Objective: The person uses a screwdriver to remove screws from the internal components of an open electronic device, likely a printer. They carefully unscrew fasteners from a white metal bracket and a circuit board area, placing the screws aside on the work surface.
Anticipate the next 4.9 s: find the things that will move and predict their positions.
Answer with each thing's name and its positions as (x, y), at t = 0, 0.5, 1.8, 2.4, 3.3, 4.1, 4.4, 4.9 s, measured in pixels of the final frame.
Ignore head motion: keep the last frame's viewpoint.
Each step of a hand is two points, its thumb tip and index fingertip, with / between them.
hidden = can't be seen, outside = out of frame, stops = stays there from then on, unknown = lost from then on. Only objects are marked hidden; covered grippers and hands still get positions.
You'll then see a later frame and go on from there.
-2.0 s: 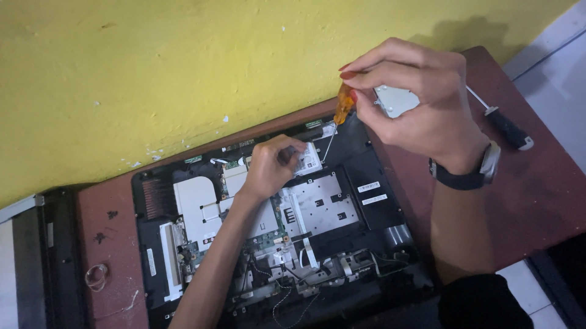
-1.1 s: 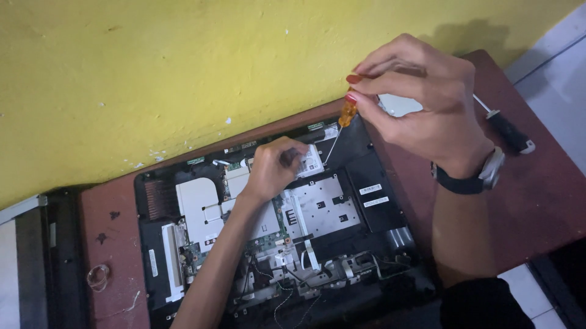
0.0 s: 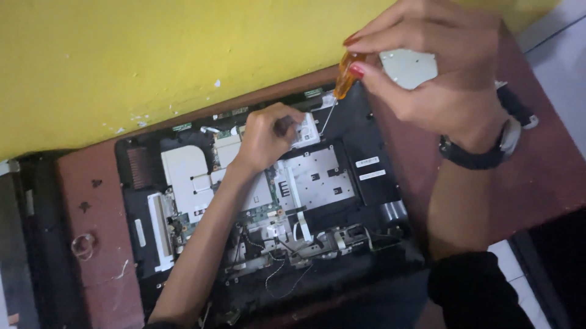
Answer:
right hand: (341, 55)/(354, 47) (344, 52)/(354, 45) (346, 64)/(362, 58) (343, 57)/(361, 55) (338, 69)/(360, 65) (343, 54)/(362, 55) (342, 61)/(355, 55) (342, 54)/(358, 49)

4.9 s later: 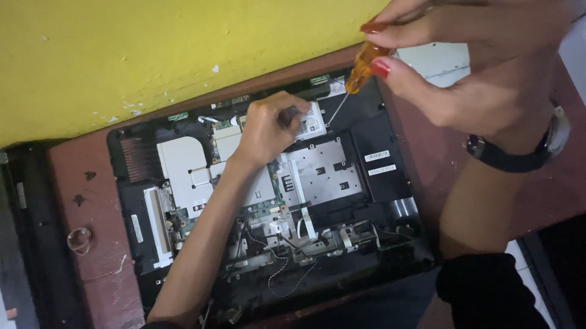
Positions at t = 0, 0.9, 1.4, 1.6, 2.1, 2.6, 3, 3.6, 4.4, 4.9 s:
right hand: (358, 42)/(377, 37) (355, 40)/(376, 38) (346, 46)/(373, 49) (355, 44)/(371, 37) (359, 37)/(373, 30) (361, 33)/(372, 25) (352, 42)/(373, 40) (351, 42)/(374, 44) (357, 41)/(369, 42) (354, 45)/(373, 51)

